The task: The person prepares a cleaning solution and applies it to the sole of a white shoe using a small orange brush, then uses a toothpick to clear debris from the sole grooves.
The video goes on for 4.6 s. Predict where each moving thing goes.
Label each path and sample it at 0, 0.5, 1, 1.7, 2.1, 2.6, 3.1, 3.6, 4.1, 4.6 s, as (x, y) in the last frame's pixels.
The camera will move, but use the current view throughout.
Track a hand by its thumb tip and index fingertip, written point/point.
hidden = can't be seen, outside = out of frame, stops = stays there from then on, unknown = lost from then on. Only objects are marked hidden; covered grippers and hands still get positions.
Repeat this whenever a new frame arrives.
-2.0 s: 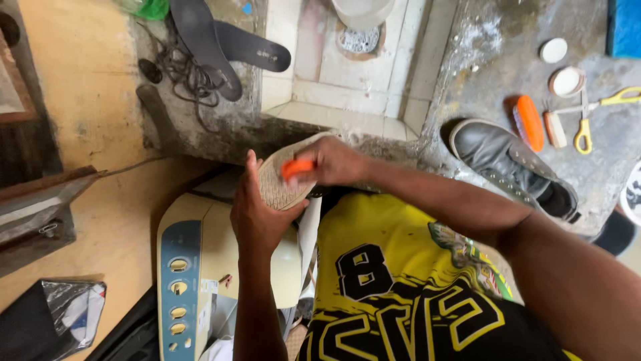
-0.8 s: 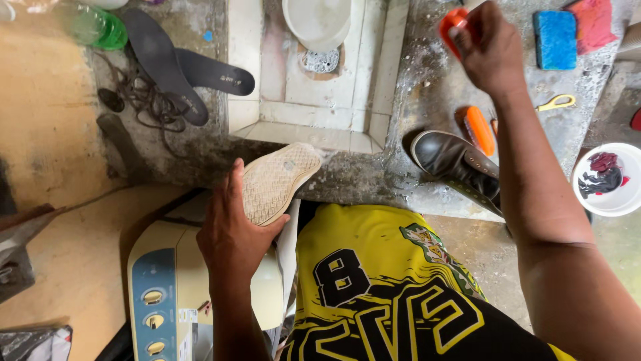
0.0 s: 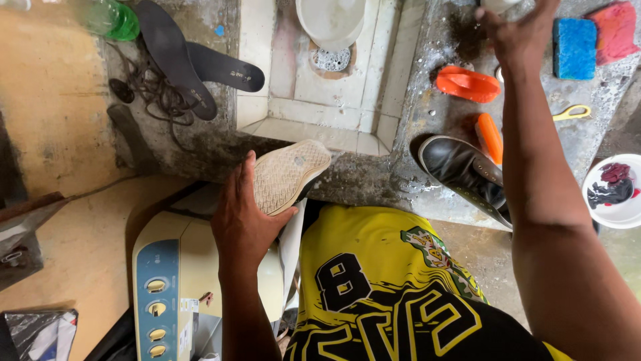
small orange scrub brush with handle: (468, 84) (468, 84) (468, 84) (468, 84) (468, 84) (468, 84) (468, 84) (434, 63) outside (448, 46)
white plastic powder bottle: (498, 5) (467, 22) (458, 34) (459, 39) (458, 37) (471, 33) (486, 0) stops
right hand: (486, 16)/(521, 3) (474, 46)/(475, 7) (469, 53)/(457, 25) (476, 51)/(460, 25) (474, 51)/(458, 23) (472, 53)/(477, 17) (492, 36)/(535, 10) (433, 78)/(446, 52) (329, 2)/outside (436, 60)/(465, 42)

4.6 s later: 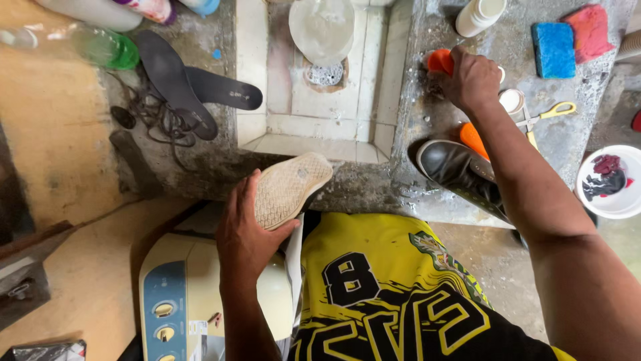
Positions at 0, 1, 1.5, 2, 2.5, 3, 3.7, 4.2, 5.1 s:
small orange scrub brush with handle: (440, 62) (336, 147) (313, 163) (321, 166) (335, 140) (309, 36) (308, 162) (306, 177) hidden
left hand: (296, 226)/(254, 171) (297, 227)/(248, 185) (298, 224)/(253, 186) (298, 225)/(253, 189) (293, 222)/(248, 184) (294, 223)/(250, 181) stops
right hand: (429, 75)/(456, 57) (323, 158)/(321, 147) (318, 184)/(313, 171) (327, 174)/(325, 167) (330, 146)/(326, 134) (311, 41)/(313, 36) (303, 180)/(301, 172) (311, 192)/(312, 181) unknown

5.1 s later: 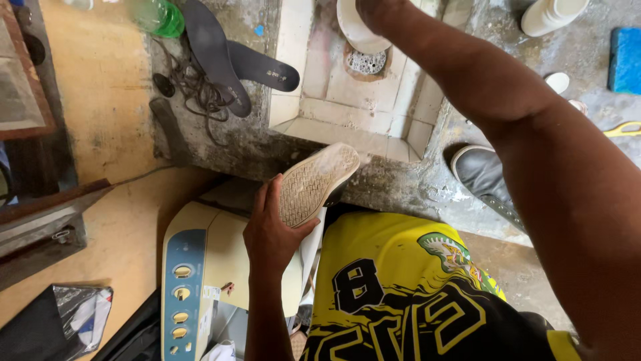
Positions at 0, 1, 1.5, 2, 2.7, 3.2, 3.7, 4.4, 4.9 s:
small orange scrub brush with handle: hidden (341, 149) (339, 158) (347, 132) (338, 137) (340, 132) (326, 124) (341, 43) (340, 47)
left hand: (316, 222)/(277, 174) (315, 223)/(278, 174) (320, 222)/(280, 176) (322, 220)/(283, 175) (323, 219)/(280, 175) (322, 212)/(279, 169) (321, 220)/(276, 175) (321, 217)/(280, 168) (322, 210)/(279, 158)

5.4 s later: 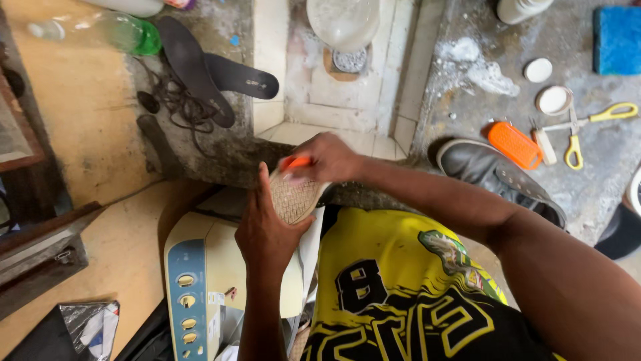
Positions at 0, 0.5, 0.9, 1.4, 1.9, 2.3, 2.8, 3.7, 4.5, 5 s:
shoe with white sole: (296, 192) (305, 193) (303, 197) (304, 198) (311, 199) (312, 202) (306, 198) (304, 201) (303, 200) (299, 199)
small orange scrub brush with handle: (295, 163) (321, 152) (309, 163) (326, 174) (330, 156) (308, 164) (340, 140) (305, 158) (329, 157) (315, 160)
left hand: (313, 220)/(261, 164) (315, 223)/(265, 165) (314, 227)/(267, 167) (311, 230)/(272, 166) (318, 230)/(278, 165) (319, 230)/(290, 163) (312, 232)/(261, 167) (321, 229)/(271, 171) stops
right hand: (301, 174)/(299, 165) (301, 167)/(299, 161) (306, 183)/(303, 175) (321, 184)/(317, 177) (315, 172)/(317, 162) (310, 177)/(312, 169) (336, 152)/(332, 145) (307, 174)/(306, 166) (314, 172)/(313, 162) (314, 174)/(312, 164)

